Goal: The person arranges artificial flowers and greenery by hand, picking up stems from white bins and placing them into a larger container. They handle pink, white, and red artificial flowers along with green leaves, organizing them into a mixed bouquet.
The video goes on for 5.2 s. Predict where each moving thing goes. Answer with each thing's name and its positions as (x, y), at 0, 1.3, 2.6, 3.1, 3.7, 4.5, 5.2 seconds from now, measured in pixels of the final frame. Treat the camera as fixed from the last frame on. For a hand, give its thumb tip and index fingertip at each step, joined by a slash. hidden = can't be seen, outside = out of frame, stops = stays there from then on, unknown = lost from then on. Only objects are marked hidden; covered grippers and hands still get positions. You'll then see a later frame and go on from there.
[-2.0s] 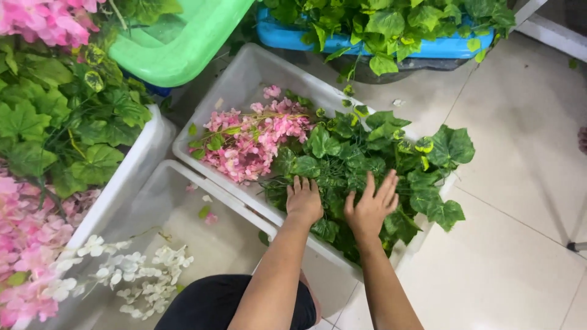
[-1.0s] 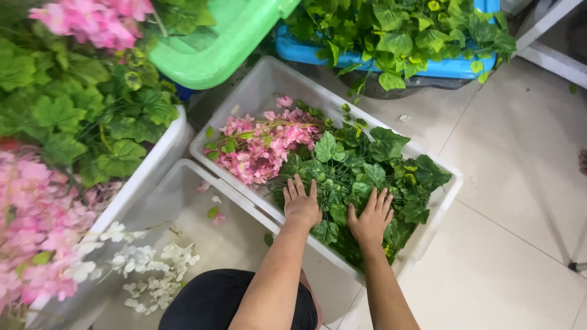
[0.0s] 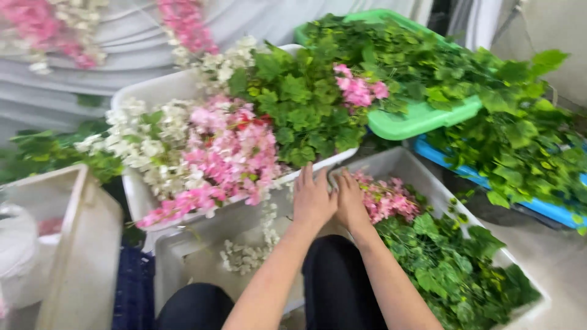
light green ivy sprig: hidden (300, 102) (314, 86) (270, 101) (210, 141) (269, 142) (258, 149)
left hand: (334, 194)/(325, 169) (286, 147)/(288, 153) (282, 167)/(280, 167) (274, 161)/(276, 157) (239, 192)/(246, 193) (255, 199)/(257, 203) (255, 201)/(255, 200)
right hand: (333, 196)/(334, 176) (286, 148)/(291, 151) (318, 127)/(313, 120) (280, 166)/(277, 161) (266, 191)/(264, 187) (273, 182)/(272, 185) (265, 187)/(265, 190)

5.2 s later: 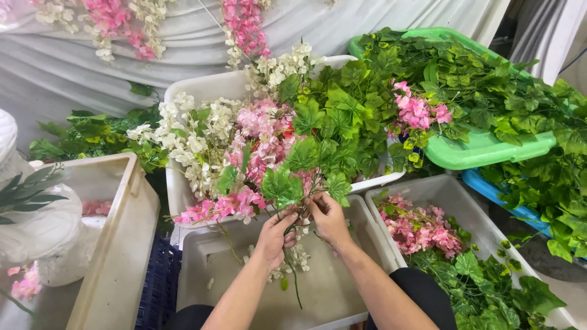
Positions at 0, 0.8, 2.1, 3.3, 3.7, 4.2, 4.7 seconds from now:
left hand: (295, 214)/(294, 212) (280, 207)/(281, 211) (295, 215)/(296, 217) (284, 208)/(290, 204) (276, 208)/(281, 205) (271, 206)/(277, 207) (282, 207)/(286, 208)
right hand: (306, 201)/(305, 204) (312, 198)/(307, 207) (316, 197)/(309, 205) (308, 203)/(305, 202) (292, 211)/(293, 204) (293, 214)/(293, 211) (295, 206)/(294, 207)

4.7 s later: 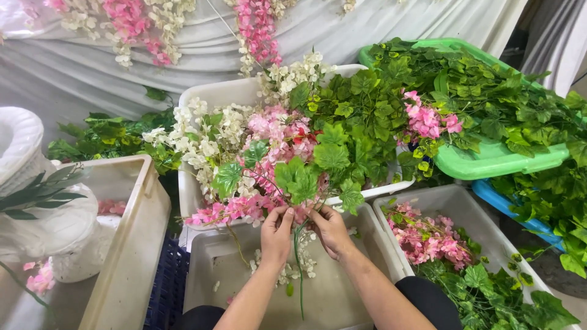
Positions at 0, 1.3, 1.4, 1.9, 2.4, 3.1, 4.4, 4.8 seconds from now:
light green ivy sprig: (310, 170) (320, 168) (319, 167) (311, 161) (321, 162) (332, 160) (315, 148) (320, 140)
left hand: (292, 210)/(296, 211) (294, 217)/(298, 209) (293, 216)/(298, 209) (287, 213)/(291, 205) (295, 216)/(300, 209) (297, 217)/(304, 214) (303, 227)/(295, 204) (303, 228)/(303, 209)
right hand: (304, 210)/(304, 210) (313, 210)/(313, 209) (312, 209)/(313, 207) (309, 211)/(307, 208) (314, 210)/(311, 209) (315, 206)/(313, 208) (298, 221)/(297, 203) (308, 213)/(306, 207)

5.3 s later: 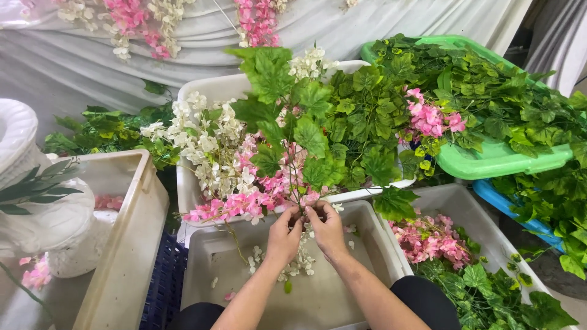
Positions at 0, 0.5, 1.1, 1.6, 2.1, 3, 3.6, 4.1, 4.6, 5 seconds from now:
light green ivy sprig: (307, 138) (318, 143) (316, 141) (317, 143) (313, 144) (315, 144) (296, 147) (311, 144) (315, 144) (318, 141)
left hand: (300, 219)/(303, 211) (303, 224)/(305, 216) (304, 215)/(312, 216) (304, 215)/(314, 218) (302, 216)/(311, 217) (303, 217)/(312, 218) (295, 214)/(301, 212) (298, 218)/(305, 212) (299, 217)/(307, 218) (300, 220)/(309, 223)
right hand: (305, 210)/(305, 207) (298, 211)/(305, 206) (304, 211)/(305, 209) (306, 212)/(306, 204) (304, 211)/(303, 206) (303, 214)/(310, 202) (311, 209)/(311, 209) (311, 209)/(308, 210) (323, 201)/(321, 200) (322, 205)/(323, 203)

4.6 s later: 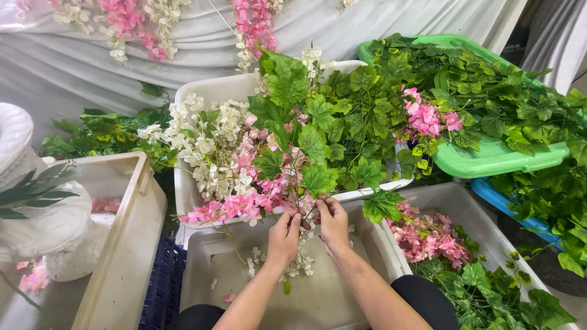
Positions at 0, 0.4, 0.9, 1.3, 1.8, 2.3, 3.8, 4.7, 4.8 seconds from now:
light green ivy sprig: (312, 144) (314, 141) (314, 145) (310, 144) (306, 147) (308, 147) (398, 176) outside outside
left hand: (296, 217)/(304, 217) (298, 219)/(306, 223) (293, 219)/(302, 222) (296, 219)/(303, 219) (294, 218)/(302, 218) (294, 219)/(302, 219) (330, 223)/(334, 223) (474, 264)/(473, 263) (477, 271)/(480, 271)
right hand: (320, 201)/(318, 200) (320, 205)/(321, 203) (316, 203)/(317, 200) (320, 201)/(320, 200) (318, 202)/(318, 200) (316, 201)/(314, 198) (334, 208)/(332, 192) (493, 253)/(502, 244) (500, 261)/(511, 252)

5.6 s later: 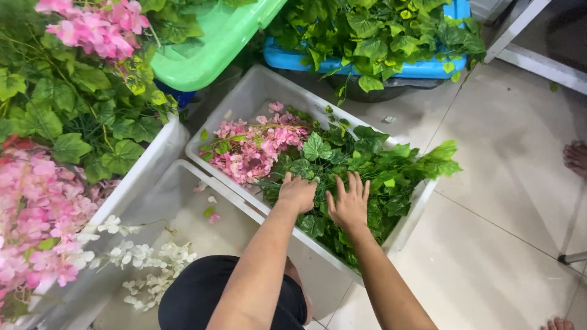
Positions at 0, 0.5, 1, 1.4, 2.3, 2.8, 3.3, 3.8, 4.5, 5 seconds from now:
light green ivy sprig: (396, 179) (384, 185) (387, 190) (358, 181) stops
pink flower sprig: (11, 280) (11, 280) (11, 280) (11, 280) (11, 280) (11, 280) (21, 312) (41, 279) (40, 281) (85, 250)
left hand: (307, 197)/(312, 187) (308, 208)/(306, 205) (309, 208)/(311, 198) (301, 202)/(300, 176) (100, 256)/(74, 226) (94, 260)/(85, 249) (59, 257)/(27, 244) (75, 262)/(44, 255) (54, 305)/(17, 286) (87, 282)/(70, 269)
right hand: (327, 192)/(337, 177) (322, 202)/(333, 184) (322, 204)/(333, 183) (309, 201)/(322, 176) (115, 236)/(107, 218) (87, 253)/(81, 248) (118, 213)/(123, 200) (95, 228)/(96, 220) (84, 245)/(77, 238) (91, 206)/(94, 214)

